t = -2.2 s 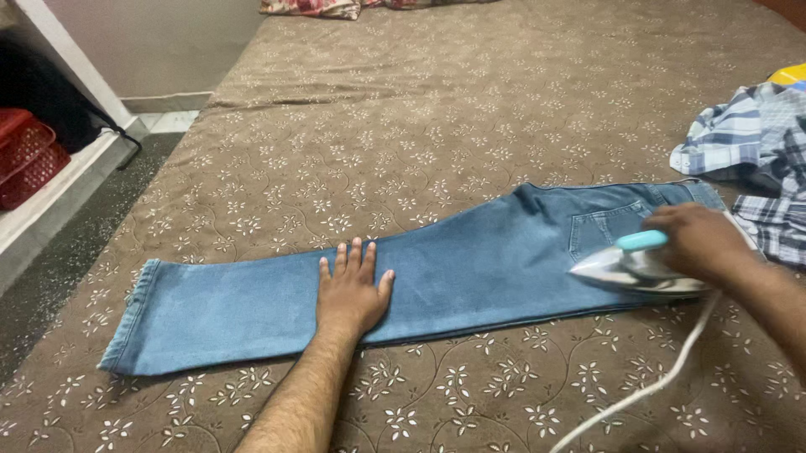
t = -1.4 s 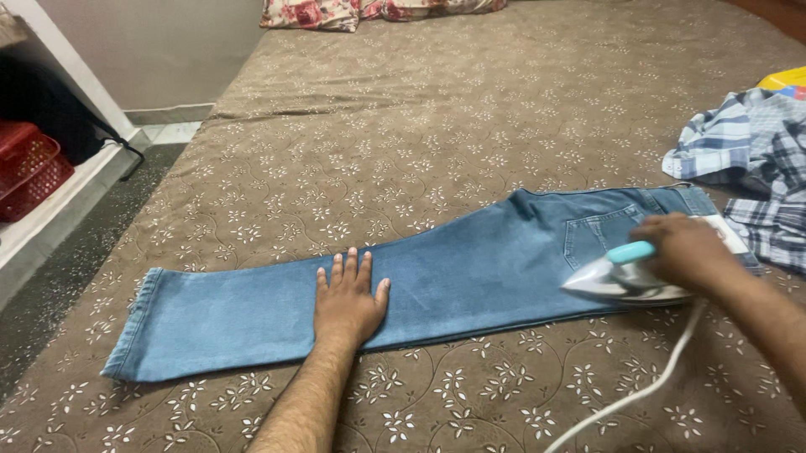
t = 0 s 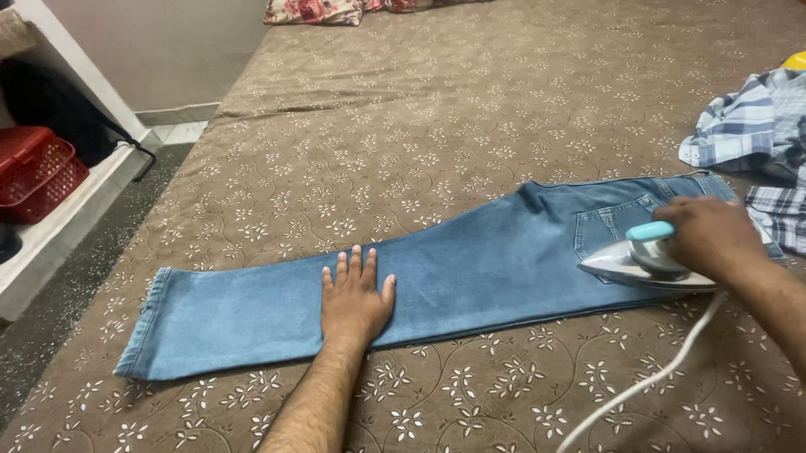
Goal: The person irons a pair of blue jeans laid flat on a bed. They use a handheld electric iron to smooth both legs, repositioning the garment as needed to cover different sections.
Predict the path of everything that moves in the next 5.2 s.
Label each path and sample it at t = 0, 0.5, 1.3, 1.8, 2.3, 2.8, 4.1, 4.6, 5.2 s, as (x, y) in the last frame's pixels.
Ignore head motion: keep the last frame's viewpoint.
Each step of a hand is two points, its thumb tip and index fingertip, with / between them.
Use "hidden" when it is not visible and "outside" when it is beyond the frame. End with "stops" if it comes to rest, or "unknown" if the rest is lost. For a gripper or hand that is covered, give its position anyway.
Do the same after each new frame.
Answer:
white and teal electric iron: (655, 259) (610, 268) (659, 250) (557, 263) (615, 235) (638, 219) (535, 248) (632, 222) (628, 219)
right hand: (665, 239)/(653, 223) (610, 258)/(608, 237) (649, 241)/(653, 213) (558, 245)/(555, 234) (611, 222)/(606, 206) (644, 203)/(630, 179) (538, 221)/(530, 219) (636, 203)/(621, 192) (635, 199)/(624, 188)

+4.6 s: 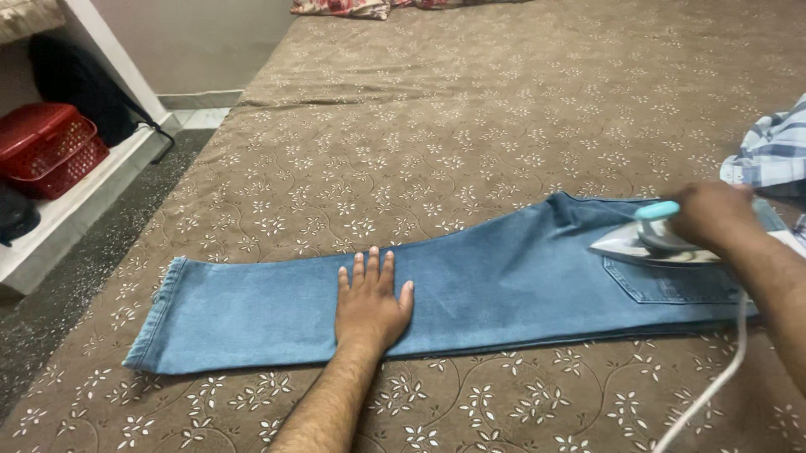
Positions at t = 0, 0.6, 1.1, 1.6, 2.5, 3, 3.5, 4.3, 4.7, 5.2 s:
white and teal electric iron: (664, 239) (661, 236) (559, 261) (662, 237) (550, 282) (674, 289) (586, 316) (575, 315) (464, 319) (504, 310)
left hand: (410, 285)/(386, 251) (409, 286)/(384, 252) (408, 285)/(385, 250) (410, 286)/(385, 251) (407, 290)/(384, 255) (408, 289)/(384, 254) (390, 295)/(368, 261) (323, 296)/(304, 267) (329, 296)/(309, 266) (262, 303)/(244, 274)
right hand: (670, 220)/(654, 206) (670, 216)/(658, 203) (559, 235)/(554, 228) (675, 217)/(662, 206) (544, 263)/(540, 253) (681, 275)/(667, 244) (603, 292)/(589, 288) (568, 300)/(572, 283) (450, 313)/(453, 285) (485, 297)/(491, 280)

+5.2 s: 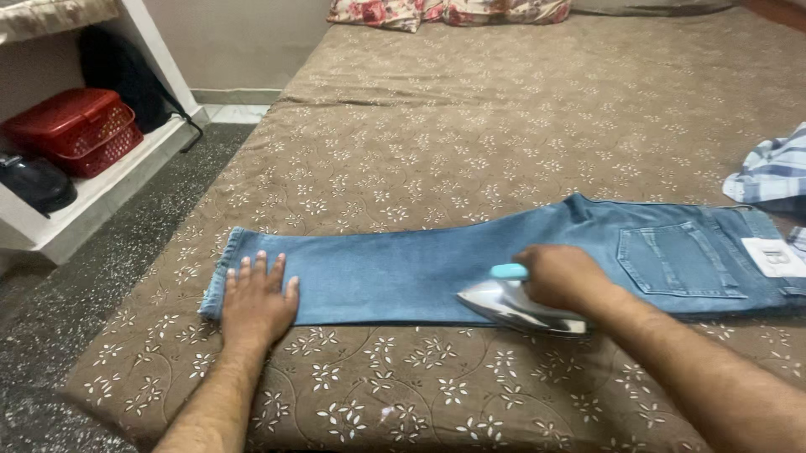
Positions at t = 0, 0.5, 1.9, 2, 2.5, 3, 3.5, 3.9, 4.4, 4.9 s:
white and teal electric iron: (526, 299) (402, 297) (539, 288) (510, 286) (488, 294) (450, 301) (558, 283) (436, 275) (550, 240) (441, 241)
left hand: (297, 279)/(280, 252) (302, 280)/(285, 252) (327, 276)/(311, 248) (326, 275)/(310, 248) (326, 270)/(312, 246) (327, 269)/(312, 244) (326, 268)/(310, 243) (327, 265)/(317, 239) (323, 263)/(313, 236) (324, 263)/(323, 237)
right hand: (509, 285)/(515, 271) (395, 280)/(395, 274) (528, 269)/(526, 253) (495, 281)/(502, 254) (479, 276)/(475, 262) (436, 290)/(439, 266) (548, 269)/(546, 251) (428, 255)/(425, 245) (539, 225)/(541, 207) (441, 219)/(428, 212)

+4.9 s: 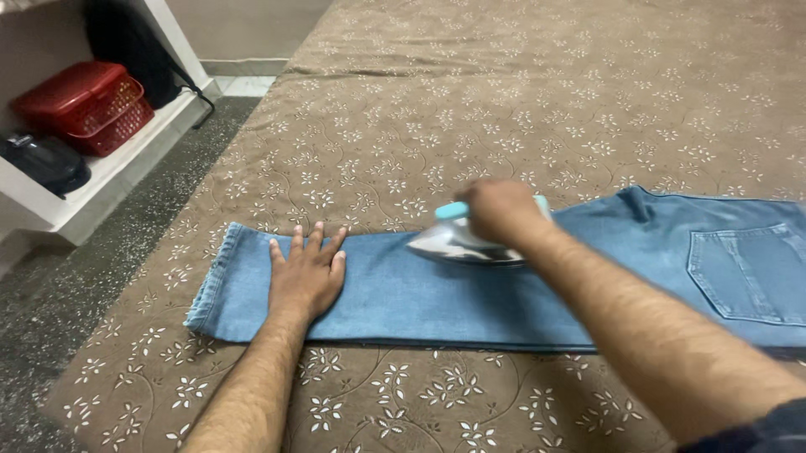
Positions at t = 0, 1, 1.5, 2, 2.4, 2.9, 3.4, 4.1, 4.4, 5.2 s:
white and teal electric iron: (471, 235) (433, 265) (407, 263) (393, 272) (331, 263) (327, 271) (296, 272) (294, 280) (290, 283) (301, 297)
left hand: (342, 257)/(342, 228) (320, 250)/(297, 225) (279, 285)/(269, 256) (255, 295)/(251, 268) (237, 278)/(220, 262) (242, 276)/(247, 294) (224, 282)/(232, 291) (221, 279)/(231, 286) (225, 281)/(224, 288) (221, 283)/(220, 289)
right hand: (471, 211)/(457, 202) (421, 246)/(421, 244) (395, 253)/(400, 246) (381, 260)/(389, 258) (323, 250)/(315, 236) (312, 256)/(318, 250) (278, 253)/(277, 242) (281, 262)/(290, 257) (269, 262)/(278, 261) (257, 276)/(277, 281)

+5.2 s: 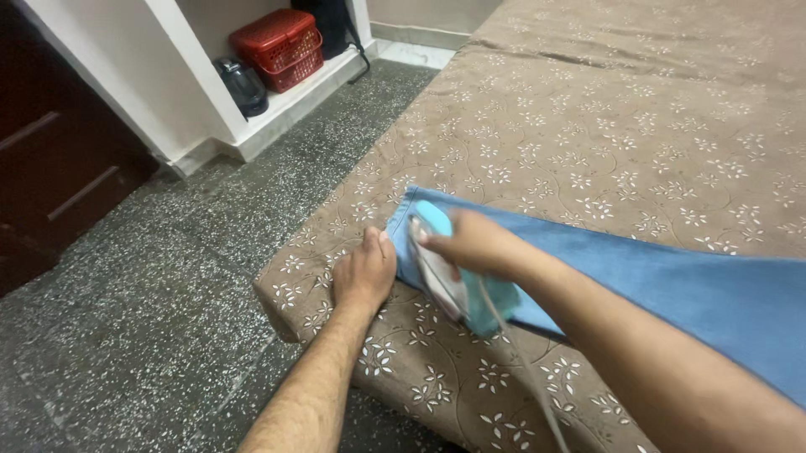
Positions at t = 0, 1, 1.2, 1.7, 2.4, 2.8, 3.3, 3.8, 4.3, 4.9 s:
white and teal electric iron: (458, 268) (518, 271) (549, 265) (717, 337) outside outside outside outside outside outside
left hand: (385, 234)/(378, 240) (465, 216)/(460, 197) (475, 236)/(465, 207) (479, 242)/(466, 209) (470, 254)/(457, 221) (694, 328)/(647, 270) (768, 371)/(762, 314) outside outside outside
right hand: (426, 237)/(438, 247) (497, 221)/(502, 241) (529, 216)/(532, 232) (687, 277)/(687, 290) outside outside outside outside outside unknown

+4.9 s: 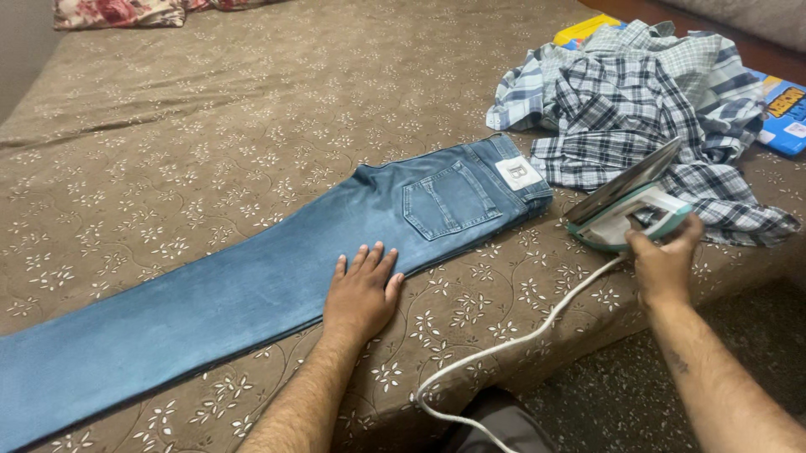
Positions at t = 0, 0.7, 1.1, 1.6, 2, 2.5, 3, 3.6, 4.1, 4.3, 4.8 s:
white and teal electric iron: (630, 205) (625, 222) (625, 222) (625, 222) (625, 222) hidden hidden hidden hidden hidden hidden
blue jeans: (307, 267) (307, 267) (307, 267) (293, 285) (292, 275) (292, 275) (290, 267) (328, 217) (337, 192) stops
left hand: (401, 277)/(392, 248) (399, 280)/(381, 250) (318, 334)/(312, 295) (117, 388)/(148, 356) (69, 390)/(79, 364) outside/(10, 387) outside outside (87, 219)/(45, 184) (44, 207)/(30, 190) outside
right hand: (631, 232)/(684, 210) (513, 226)/(524, 206) (435, 282)/(425, 260) (462, 269)/(445, 246) (390, 293)/(381, 264) (501, 219)/(492, 212) (525, 184)/(507, 165) (447, 90)/(463, 59) (402, 158)/(410, 140) (402, 155)/(409, 137) (390, 155)/(397, 136)

